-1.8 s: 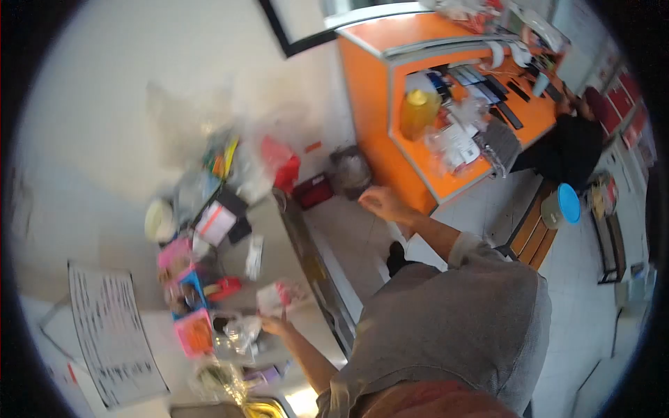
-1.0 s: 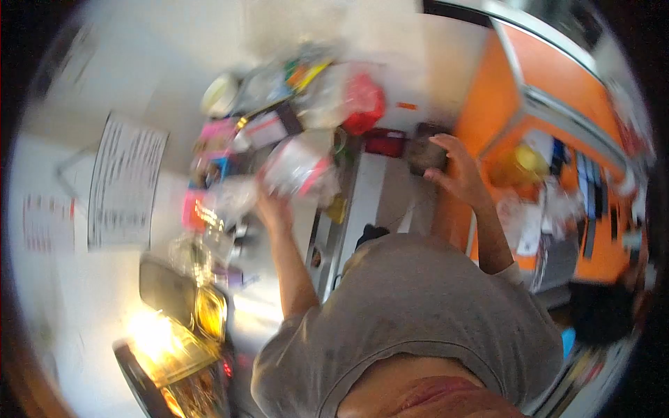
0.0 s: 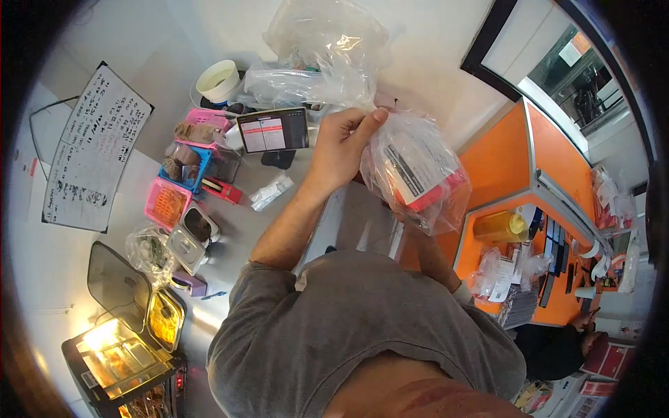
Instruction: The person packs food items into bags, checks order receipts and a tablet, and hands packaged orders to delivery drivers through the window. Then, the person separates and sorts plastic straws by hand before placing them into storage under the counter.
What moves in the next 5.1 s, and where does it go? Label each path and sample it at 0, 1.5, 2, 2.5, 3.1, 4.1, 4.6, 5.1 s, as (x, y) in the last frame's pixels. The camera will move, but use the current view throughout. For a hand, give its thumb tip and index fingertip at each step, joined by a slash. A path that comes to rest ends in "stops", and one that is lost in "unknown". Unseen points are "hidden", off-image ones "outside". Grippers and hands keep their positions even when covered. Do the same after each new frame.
clear plastic bag with red food box: (416, 172) (252, 245) (252, 235) stops
white paper receipt: hidden hidden hidden hidden hidden (579, 80) (579, 80) (516, 119)
left hand: (382, 113)/(385, 126) (245, 214)/(243, 220) (262, 161)/(227, 159) (432, 162)/(439, 148) (434, 158)/(433, 146) (454, 157)/(450, 155) (440, 178)/(437, 175) (413, 148)/(411, 133)
right hand: (408, 194)/(419, 159) (352, 232)/(357, 212) (451, 173)/(455, 174) (575, 144)/(576, 146) (581, 108)/(577, 110) (571, 103)/(565, 104) (579, 101)/(568, 104) (545, 61)/(548, 59)

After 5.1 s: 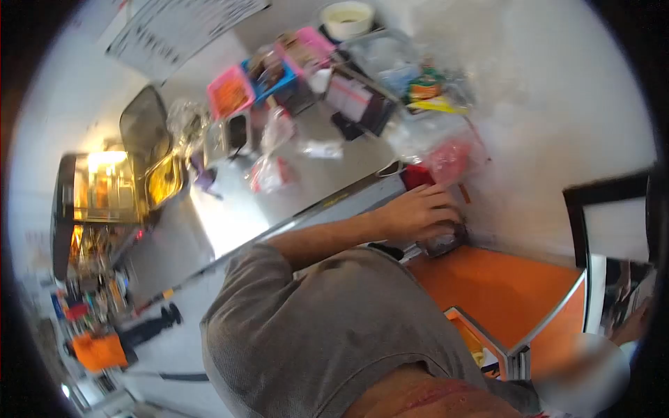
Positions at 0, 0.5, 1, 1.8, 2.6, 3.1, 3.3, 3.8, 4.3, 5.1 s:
white paper receipt: (540, 324) (154, 218) (133, 240) (142, 228) (128, 243) (141, 226) (155, 209) (221, 187) (218, 190) (226, 172)
left hand: (444, 237)/(455, 223) (222, 217)/(223, 204) (191, 244)/(187, 239) (197, 228)/(197, 222) (183, 249)/(184, 245) (197, 228)/(200, 223) (210, 211)/(216, 206) (249, 155)/(254, 158) (225, 176)/(241, 177) (242, 189)/(241, 179)
right hand: (628, 273)/(632, 273) (181, 182)/(182, 177) (194, 177)/(198, 177) (185, 209)/(188, 206) (197, 181)/(199, 182) (197, 209)/(202, 213) (222, 212)/(230, 215) (282, 216)/(287, 218) (290, 198)/(293, 199) (306, 167)/(309, 169)

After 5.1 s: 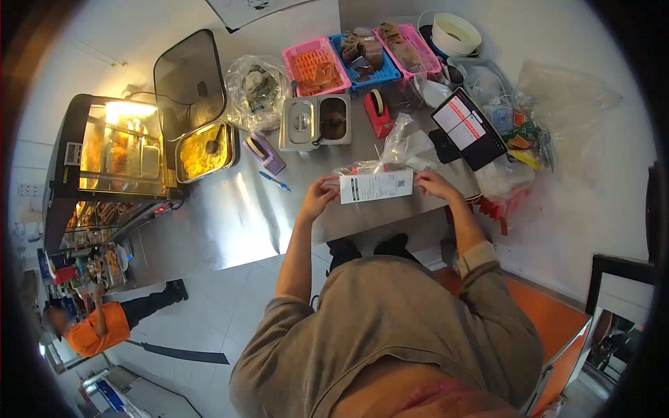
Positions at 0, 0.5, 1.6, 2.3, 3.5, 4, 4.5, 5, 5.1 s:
clear plastic bag with red food box: (374, 172) (366, 176) (571, 374) outside stops
left hand: (338, 192)/(336, 179) (342, 183)/(332, 178) (388, 221)/(392, 220) (356, 195)/(346, 186) (357, 192)/(346, 182) (357, 193)/(346, 182) (357, 195)/(346, 186) (385, 212)/(378, 202) (409, 237)/(405, 225)
right hand: (413, 184)/(413, 187) (393, 172)/(399, 168) (584, 384)/(581, 389) (491, 199)/(504, 190) (465, 150)/(469, 135) (465, 155)/(471, 143) (443, 242)/(449, 239) (457, 402)/(457, 415) (459, 404)/outside

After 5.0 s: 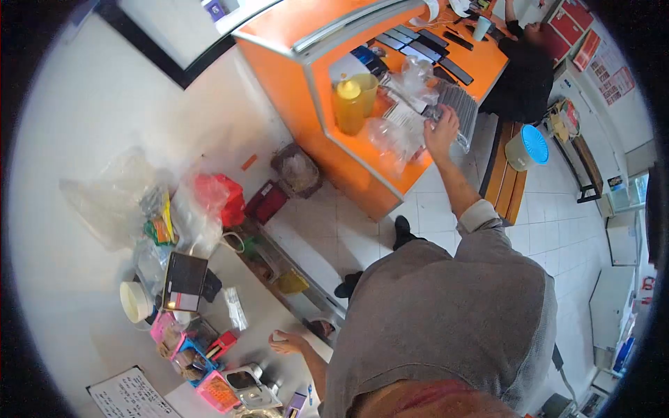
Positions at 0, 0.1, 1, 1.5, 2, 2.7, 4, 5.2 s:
clear bag with food box and drink: (412, 86) (412, 86) (412, 65) outside outside outside stops
clear bag with labeled food box: (398, 136) (398, 136) (398, 136) (398, 136) (398, 136) (398, 136) outside hidden
large plastic pack of black straws: (459, 113) (459, 113) (459, 113) (459, 113) (459, 113) (459, 113) (450, 106) (442, 117)
left hand: (275, 329)/(273, 334) (280, 304)/(276, 307) (361, 169)/(356, 167) outside outside outside outside (446, 129)/(422, 112)
right hand: (422, 121)/(438, 107) (427, 106)/(444, 89) (424, 32)/(420, 34) outside outside outside (469, 100)/(470, 87) (436, 94)/(432, 97)

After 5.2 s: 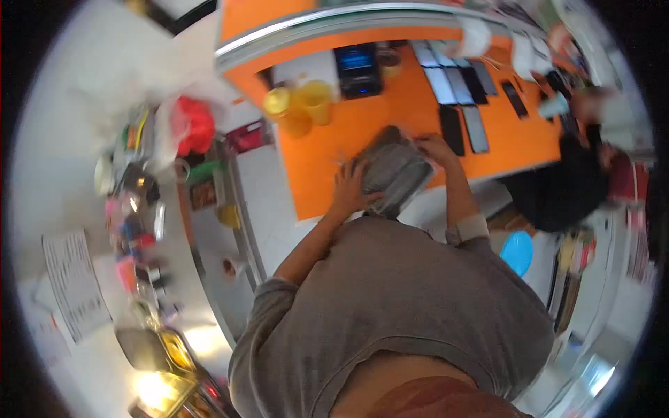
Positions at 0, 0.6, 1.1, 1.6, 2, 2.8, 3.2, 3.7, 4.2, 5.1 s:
large plastic pack of black straws: (393, 172) (398, 174) (395, 161) (392, 157) (390, 162) (389, 160) (387, 166) (390, 157) stops
bundle of wrapped black straws: hidden hidden hidden hidden hidden (388, 114) (375, 102) (406, 77) (422, 103) (378, 179)
left hand: (380, 190)/(364, 156) (402, 150)/(393, 131) (408, 133)/(393, 113) (404, 118)/(403, 121) (404, 123)/(396, 124) (401, 125)/(398, 124) (389, 84)/(387, 86) (427, 80)/(421, 72) (423, 19)/(427, 18) (377, 114)/(385, 120)
right hand: (415, 142)/(412, 142) (410, 151)/(412, 138) (404, 114)/(404, 108) (412, 112)/(407, 118) (398, 139)/(404, 130) (412, 101)/(415, 95) (394, 129)/(396, 113) (388, 99)/(396, 86) (410, 121)/(403, 111) (367, 180)/(364, 186)

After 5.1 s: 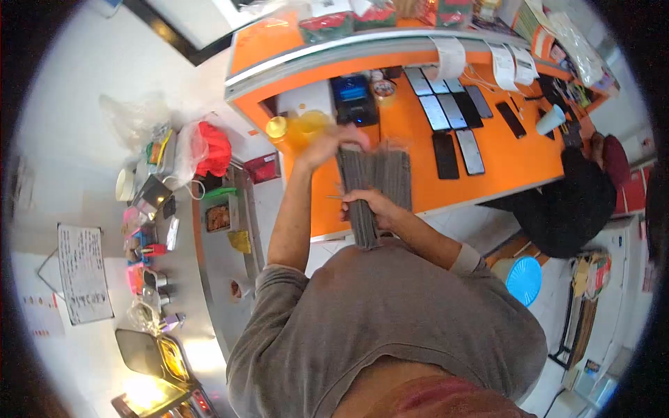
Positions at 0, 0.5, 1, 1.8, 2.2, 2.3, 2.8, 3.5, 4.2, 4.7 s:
bundle of wrapped black straws: (358, 193) (297, 270) (289, 302) (378, 232) (364, 230) (358, 233) (292, 264) (188, 319) (138, 285) (124, 280)
small bunch of black straws: hidden hidden hidden (457, 178) (546, 122) (484, 105) (305, 222) (177, 293) (130, 247) (113, 256)
left hand: (354, 134)/(365, 140) (287, 259)/(305, 247) (288, 295)/(294, 284) (394, 228)/(384, 216) (376, 218)/(366, 212) (375, 222)/(362, 215) (309, 255)/(301, 247) (188, 313)/(186, 307) (134, 276)/(135, 273) (120, 272)/(119, 270)
right hand: (346, 194)/(345, 201) (285, 278)/(287, 267) (293, 299)/(282, 276) (462, 171)/(449, 173) (529, 110)/(509, 101) (476, 105)/(463, 103) (294, 231)/(297, 237) (172, 303)/(178, 301) (125, 254)/(130, 257) (114, 270)/(115, 267)

